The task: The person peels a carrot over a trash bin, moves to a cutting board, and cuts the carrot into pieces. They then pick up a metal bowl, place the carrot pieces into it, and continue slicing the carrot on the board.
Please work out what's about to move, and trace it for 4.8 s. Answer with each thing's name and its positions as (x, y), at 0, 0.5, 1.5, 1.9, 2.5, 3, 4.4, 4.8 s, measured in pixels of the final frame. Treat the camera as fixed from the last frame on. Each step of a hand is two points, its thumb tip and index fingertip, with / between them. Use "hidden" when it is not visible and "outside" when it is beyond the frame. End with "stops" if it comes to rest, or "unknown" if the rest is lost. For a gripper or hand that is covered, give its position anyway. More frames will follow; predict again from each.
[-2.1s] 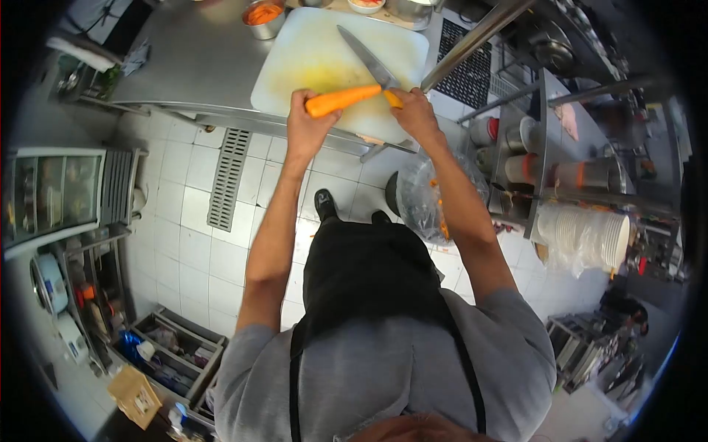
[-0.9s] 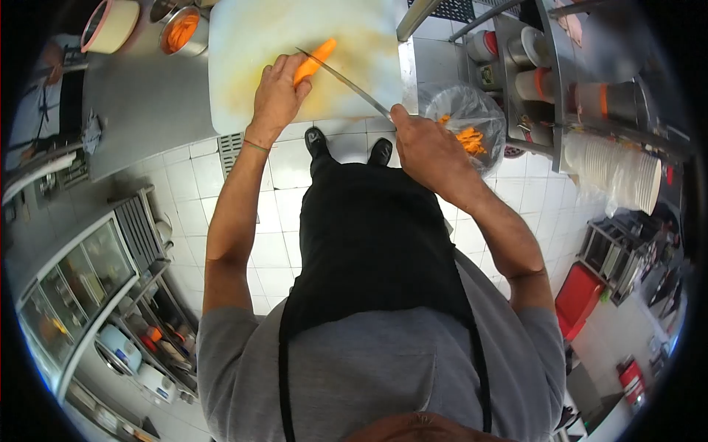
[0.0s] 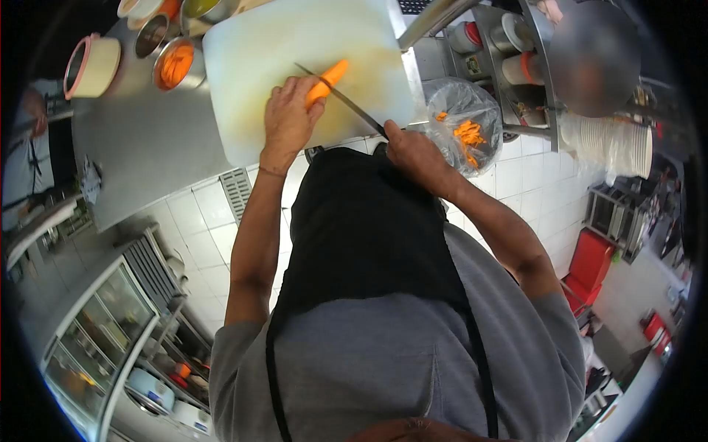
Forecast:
chef's knife with yellow handle: (356, 108) (391, 101) (414, 108) (492, 181) (397, 128) (335, 131) (325, 122) (343, 131)
peeled carrot (thick end): (317, 91) (309, 88) (305, 97) (305, 97) (305, 97) (294, 105) (267, 117) (265, 116)
small carrot tip: hidden hidden (347, 62) (458, 97) hidden hidden hidden hidden
left hand: (321, 101)/(315, 82) (335, 81)/(332, 68) (349, 65)/(340, 51) (456, 97)/(453, 82) (276, 115)/(266, 105) (293, 120)/(286, 100) (265, 131)/(271, 108) (265, 119)/(261, 104)
right hand: (394, 143)/(395, 136) (430, 136)/(430, 125) (424, 152)/(431, 142) (483, 195)/(487, 187) (423, 162)/(426, 157) (381, 169)/(374, 152) (370, 153)/(363, 141) (382, 162)/(381, 146)

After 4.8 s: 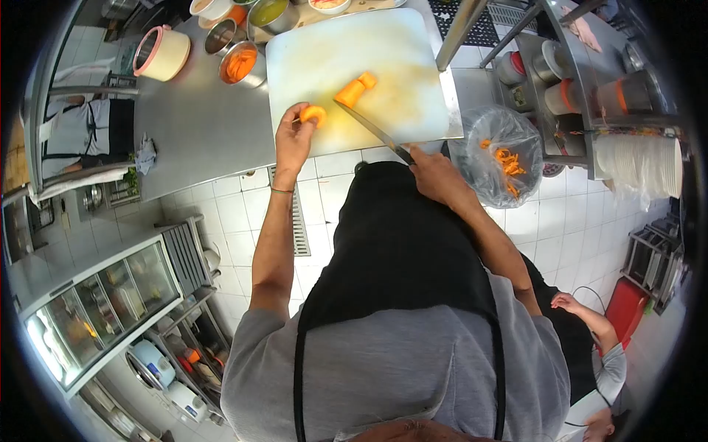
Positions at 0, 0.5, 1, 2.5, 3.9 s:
chef's knife with yellow handle: (382, 136) (381, 136) (380, 138) (373, 155) (406, 61)
peeled carrot (thick end): (313, 115) (305, 126) (336, 140) (336, 134) (309, 87)
left hand: (313, 117)/(311, 105) (292, 120)/(293, 113) (352, 144)/(331, 122) (337, 132)/(333, 126) (313, 69)/(303, 89)
right hand: (415, 168)/(416, 154) (413, 169)/(417, 162) (410, 171)/(414, 162) (415, 194)/(413, 185) (408, 91)/(410, 83)

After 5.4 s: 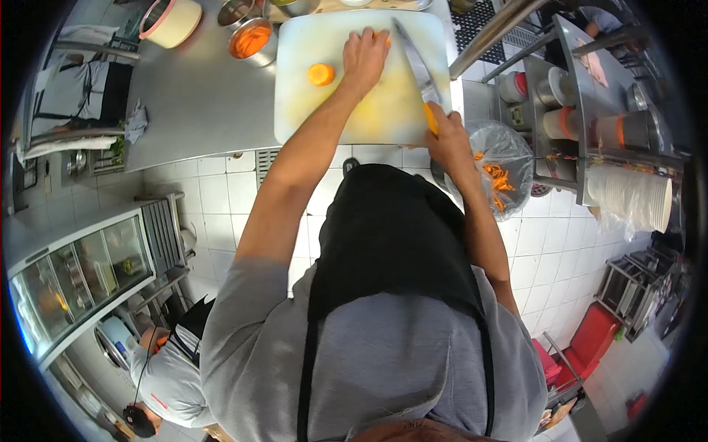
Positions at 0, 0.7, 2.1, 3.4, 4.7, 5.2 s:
chef's knife with yellow handle: (424, 81) (432, 131) (401, 131) (385, 116) (430, 124) (438, 142)
peeled carrot (thick end): (321, 74) (332, 76) (370, 104) (369, 103) (371, 99) (376, 92)
left hand: (388, 49)/(387, 33) (352, 83)/(329, 65) (370, 106)/(364, 98) (368, 106)/(362, 100) (321, 98)/(314, 75) (379, 94)/(378, 97)
right hand: (433, 134)/(432, 104) (439, 165)/(449, 165) (443, 177)/(440, 167) (422, 153)/(420, 144) (445, 161)/(450, 157) (446, 177)/(453, 180)

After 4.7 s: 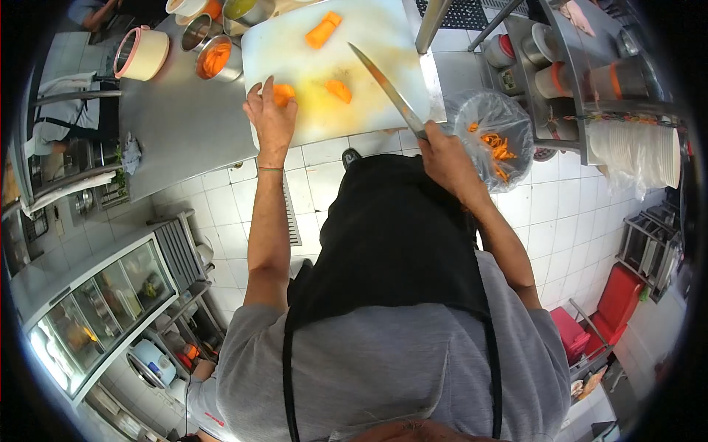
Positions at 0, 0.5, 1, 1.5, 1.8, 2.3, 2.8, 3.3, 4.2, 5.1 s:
chef's knife with yellow handle: (400, 105) (414, 121) (416, 124) (418, 128) (418, 129) (419, 129) (419, 131) (418, 128) (418, 129) (402, 124)
peeled carrot (thick end): (338, 91) (342, 83) (350, 82) (358, 94) (366, 91) (360, 96) (352, 97) stops
left hand: (290, 100)/(277, 80) (344, 85)/(345, 87) (337, 84)/(356, 83) (360, 96)/(351, 100) (356, 84)/(347, 75) (364, 106)/(356, 83) (342, 94)/(328, 91) (358, 112)/(346, 90) (352, 100)/(345, 85) (363, 113)/(346, 94)
right hand: (423, 140)/(427, 135) (428, 156)/(437, 158) (427, 156)/(435, 159) (433, 158)/(438, 165) (435, 159)/(441, 166) (438, 163)/(445, 166) (438, 162)/(446, 163) (433, 164)/(442, 158) (434, 163)/(440, 158) (422, 158)/(431, 156)

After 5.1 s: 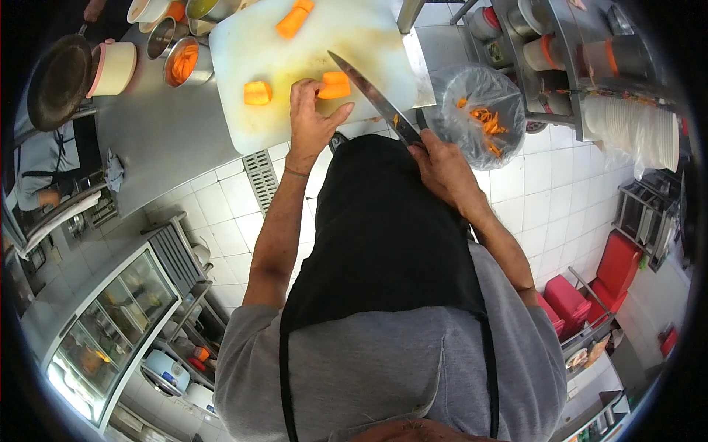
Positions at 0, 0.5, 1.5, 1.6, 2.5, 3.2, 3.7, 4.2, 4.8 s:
chef's knife with yellow handle: (389, 113) (400, 113) (375, 120) (375, 120) (373, 117) (372, 115) (366, 112) stops

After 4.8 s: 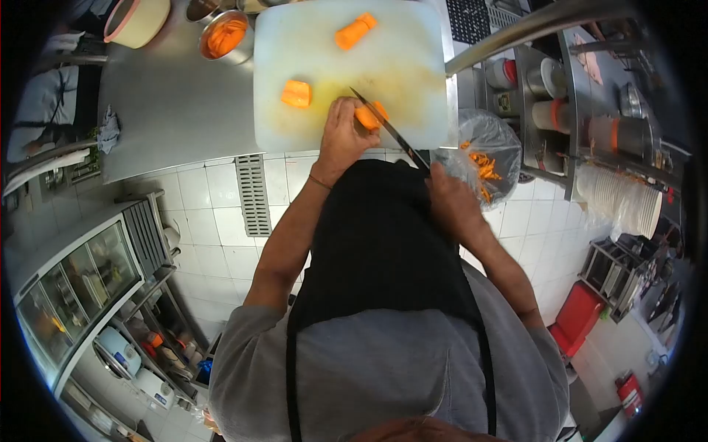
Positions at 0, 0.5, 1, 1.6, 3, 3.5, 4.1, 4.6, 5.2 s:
chef's knife with yellow handle: (402, 141) (413, 137) (410, 142) (407, 140) (403, 137) (421, 133) (419, 137) (436, 121) (423, 86)
left hand: (374, 129)/(362, 107) (373, 127)/(362, 105) (374, 128)/(362, 105) (374, 125)/(362, 105) (373, 127)/(360, 105) (374, 128)/(362, 104) (399, 106)/(393, 116) (359, 120)/(354, 121) (383, 120)/(378, 115)
right hand: (430, 181)/(437, 178) (431, 173)/(443, 172) (431, 173)/(441, 171) (428, 176)/(440, 174) (422, 172)/(430, 166) (434, 167)/(440, 167) (431, 179)/(433, 185) (440, 160)/(451, 158) (421, 137)/(432, 112)

